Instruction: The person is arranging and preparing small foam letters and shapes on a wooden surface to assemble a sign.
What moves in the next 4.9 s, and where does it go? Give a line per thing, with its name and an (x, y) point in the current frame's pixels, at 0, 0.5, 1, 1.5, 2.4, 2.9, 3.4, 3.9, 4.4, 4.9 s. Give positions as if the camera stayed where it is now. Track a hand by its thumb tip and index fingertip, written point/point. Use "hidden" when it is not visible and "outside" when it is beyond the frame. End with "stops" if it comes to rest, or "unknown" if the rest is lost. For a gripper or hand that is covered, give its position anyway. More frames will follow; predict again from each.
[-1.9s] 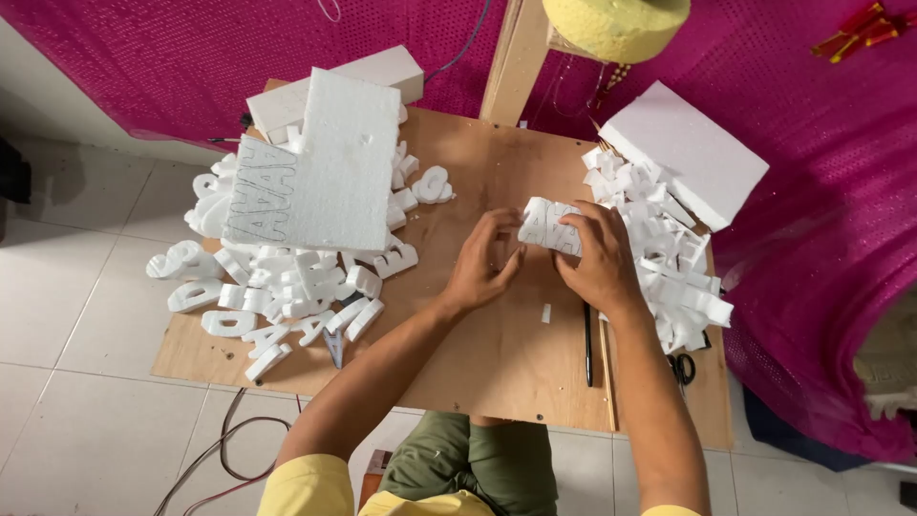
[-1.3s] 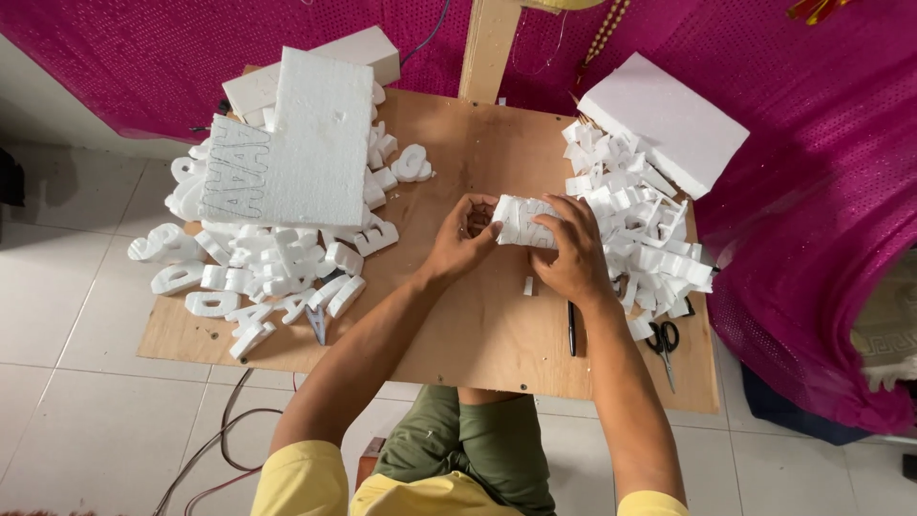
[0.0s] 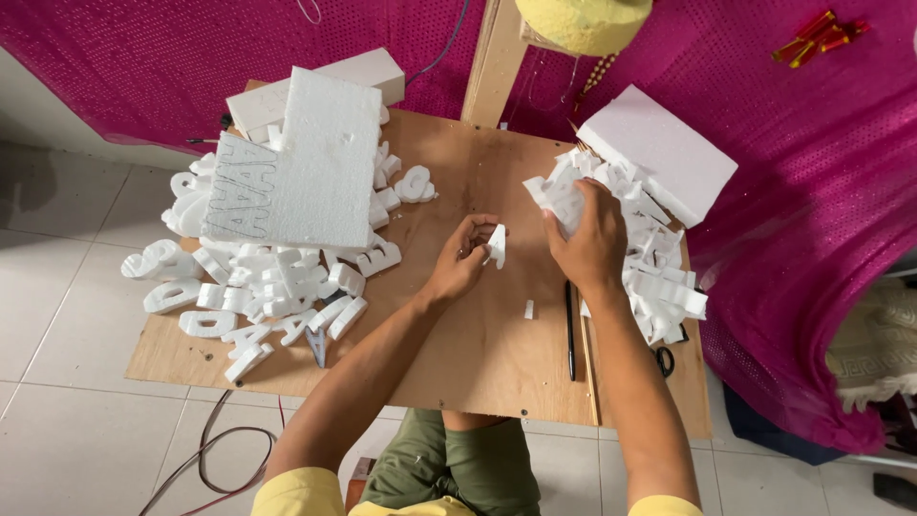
small foam block with traced letters: (559, 196) (517, 170) (529, 175) stops
white foam letter A: (496, 245) (454, 217) (486, 261) (452, 203) (458, 195) (461, 195) (465, 199) stops
left hand: (489, 249)/(496, 221) (453, 225)/(448, 201) (491, 275)/(482, 249) (453, 212)/(449, 193) (455, 222)/(451, 183) (464, 220)/(453, 173) (469, 221)/(459, 184) (471, 224)/(461, 190) stops
right hand: (548, 212)/(576, 183) (513, 188)/(529, 160) (551, 186)/(555, 180) (504, 206)/(500, 199) (503, 212)/(498, 199) (502, 214)/(497, 198) (500, 214)/(496, 199) (512, 216)/(505, 201) stops

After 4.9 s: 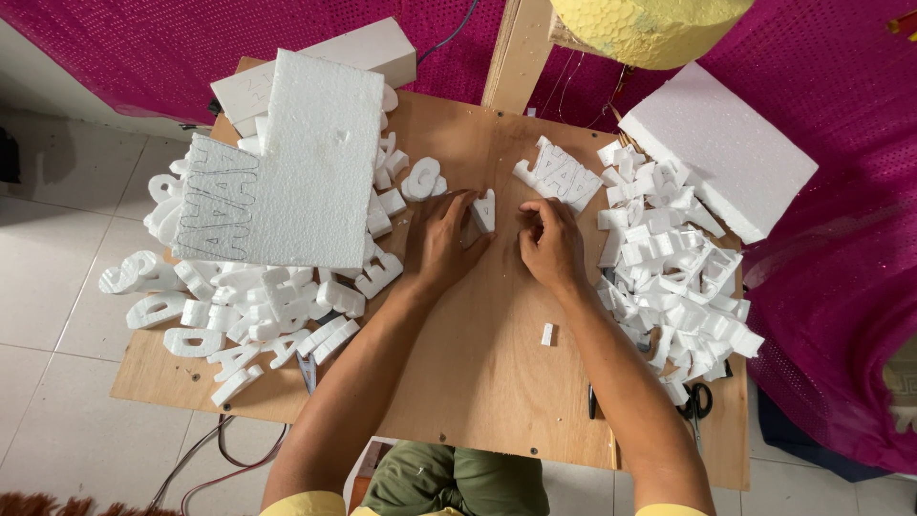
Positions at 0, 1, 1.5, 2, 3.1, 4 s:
white foam letter A: (484, 211) (485, 214) (485, 216) (486, 218) (484, 222) (517, 252)
left hand: (490, 234)/(479, 198) (490, 240)/(479, 202) (491, 240)/(479, 202) (491, 241)/(479, 202) (489, 249)/(478, 207) (513, 278)/(511, 237)

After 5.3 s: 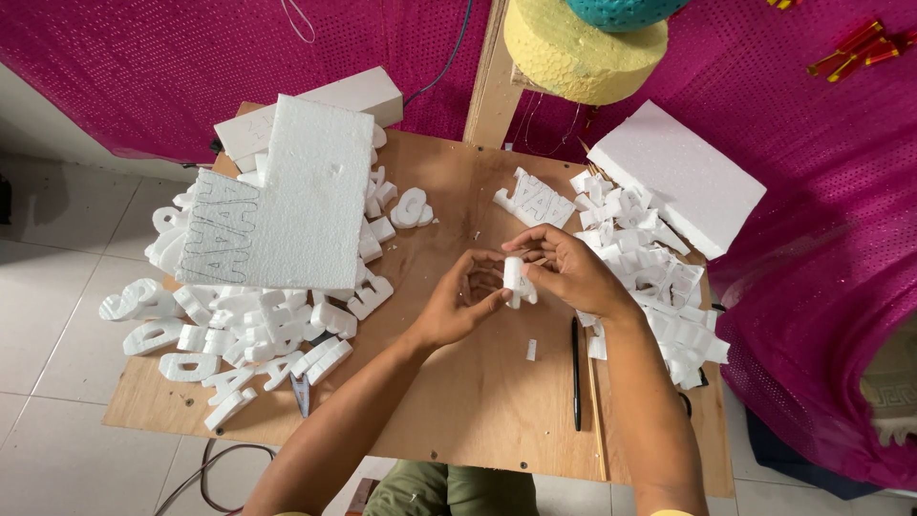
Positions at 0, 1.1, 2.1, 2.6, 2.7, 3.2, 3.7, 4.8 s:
white foam letter A: (517, 281) (513, 240) (487, 227) stops
left hand: (511, 295)/(505, 258) (458, 253)/(468, 235) (457, 257)/(466, 219) (458, 262)/(467, 221) (458, 263)/(464, 219) (459, 264)/(463, 221) (460, 266)/(463, 224) (461, 263)/(464, 229)
right hand: (520, 270)/(511, 243) (520, 255)/(522, 229) (504, 242)/(501, 216) stops

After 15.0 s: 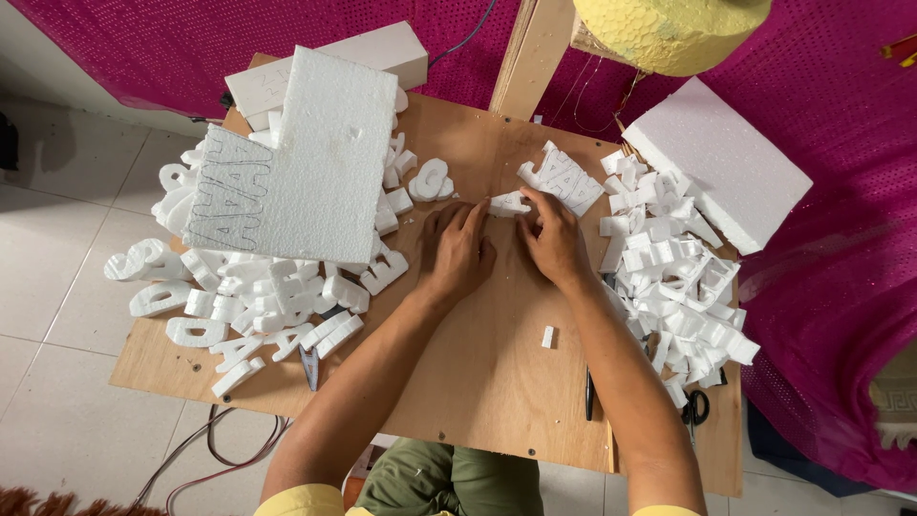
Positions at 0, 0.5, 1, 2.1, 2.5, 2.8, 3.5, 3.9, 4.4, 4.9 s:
white foam letter A: (509, 204) (512, 198) (570, 216) (562, 286) (560, 287) (561, 294) (562, 295) (558, 270) (569, 287) (565, 294)
tiny white foam offcut: hidden hidden hidden hidden hidden hidden (587, 293) (614, 293) hidden hidden
left hand: (484, 242)/(487, 200) (482, 244)/(489, 195) (512, 273)/(517, 254) (551, 311)/(550, 284) (542, 301)/(552, 282) (542, 299)/(556, 287) (535, 300)/(547, 288) (541, 293)/(540, 271) (556, 311)/(556, 299) (546, 291)/(544, 297)
right hand: (522, 217)/(522, 190) (524, 216)/(534, 192) (562, 239)/(596, 225) (563, 301)/(577, 272) (585, 297)/(577, 267) (578, 294)/(576, 277) (599, 291)/(600, 286) (616, 287)/(625, 276) (559, 301)/(575, 274) (551, 304)/(570, 283)

